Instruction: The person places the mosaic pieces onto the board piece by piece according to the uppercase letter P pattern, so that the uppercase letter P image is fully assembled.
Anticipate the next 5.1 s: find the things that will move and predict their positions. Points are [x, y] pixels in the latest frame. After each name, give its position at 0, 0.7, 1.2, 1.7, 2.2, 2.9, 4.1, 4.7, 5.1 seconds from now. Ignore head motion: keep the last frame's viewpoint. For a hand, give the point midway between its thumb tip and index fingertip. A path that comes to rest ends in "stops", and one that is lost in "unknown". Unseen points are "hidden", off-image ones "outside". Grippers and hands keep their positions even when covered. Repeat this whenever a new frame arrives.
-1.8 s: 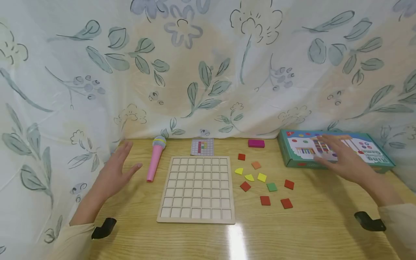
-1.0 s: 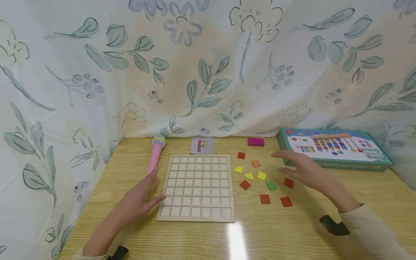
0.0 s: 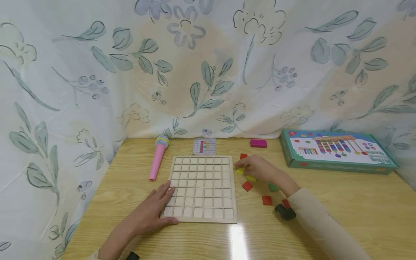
yellow quarter-circle tile: [240, 170] [239, 169] [221, 164] [209, 166] stops
orange square tile: [258, 165] [258, 165] [258, 165] [258, 165] [258, 165] hidden [246, 160] [211, 160] [201, 165]
right hand: [240, 171] [238, 166] [219, 162] [208, 162] [208, 164] [246, 158] [242, 158] [209, 159] [197, 162]

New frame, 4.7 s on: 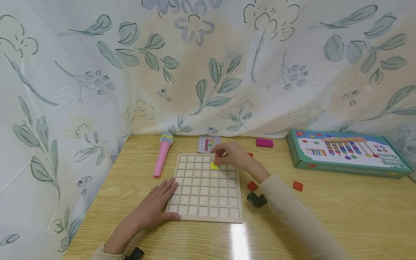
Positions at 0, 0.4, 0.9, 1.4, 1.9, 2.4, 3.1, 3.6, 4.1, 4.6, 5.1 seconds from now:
orange square tile: [216, 159] [206, 164] stops
red square tile: [251, 155] [251, 155] [251, 155] [251, 155] [250, 155] [249, 156] [227, 156] [205, 161] [198, 165] stops
right hand: [214, 158] [202, 161] [203, 163] [212, 157] [246, 153] [248, 155] [224, 152] [202, 157] [194, 162] [197, 161] [237, 162]

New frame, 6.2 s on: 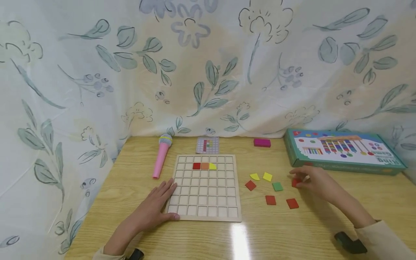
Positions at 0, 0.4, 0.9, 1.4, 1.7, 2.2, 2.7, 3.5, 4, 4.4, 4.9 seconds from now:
red square tile: [295, 183] [280, 174] [248, 172] [224, 172] [210, 172] [198, 172] stops
right hand: [295, 180] [279, 171] [247, 170] [222, 170] [208, 170] [196, 168] [193, 170] [221, 169] [247, 183] [248, 186] [246, 187]

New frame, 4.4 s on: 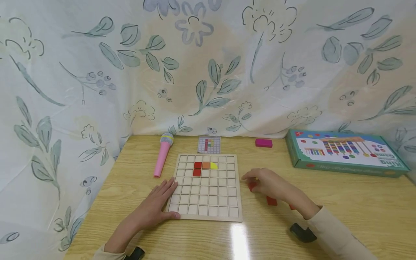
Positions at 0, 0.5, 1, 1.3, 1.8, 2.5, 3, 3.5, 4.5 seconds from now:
red square tile: [252, 186] [250, 188] [232, 181] [213, 183] [197, 180] stops
red square tile: [272, 201] [272, 201] [272, 201] [272, 201] [272, 201] [272, 201] [272, 201] [272, 201] [263, 201]
right hand: [249, 186] [247, 186] [229, 179] [211, 179] [194, 176] [192, 179] [216, 178] [261, 190] [259, 197]

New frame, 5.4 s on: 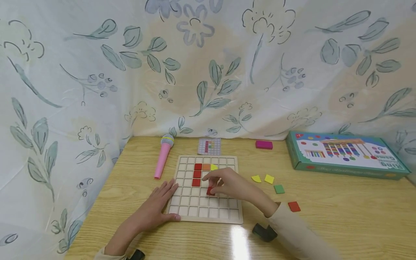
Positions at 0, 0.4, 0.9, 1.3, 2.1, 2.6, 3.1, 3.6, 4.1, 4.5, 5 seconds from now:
red square tile: [211, 191] [195, 189] stops
red square tile: [294, 207] [294, 207] [294, 207] [294, 207] [294, 207] [294, 208] [288, 209] [261, 200] [233, 194] [206, 195] [194, 200]
right hand: [207, 187] [192, 186] [191, 189] [196, 189] [282, 199] [291, 210] [284, 206] [259, 197] [231, 192] [204, 192] [191, 197]

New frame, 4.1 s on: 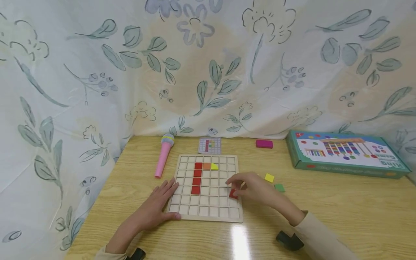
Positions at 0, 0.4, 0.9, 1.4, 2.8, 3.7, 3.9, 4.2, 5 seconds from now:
red square tile: [233, 194] [207, 194] [194, 200] stops
green square tile: [280, 188] [280, 188] [280, 188] [280, 188] [279, 189] [227, 184] [217, 183] [205, 181] [205, 181]
right hand: [232, 191] [205, 191] [191, 196] [199, 195] [277, 189] [225, 181] [215, 179] [202, 179] [220, 172]

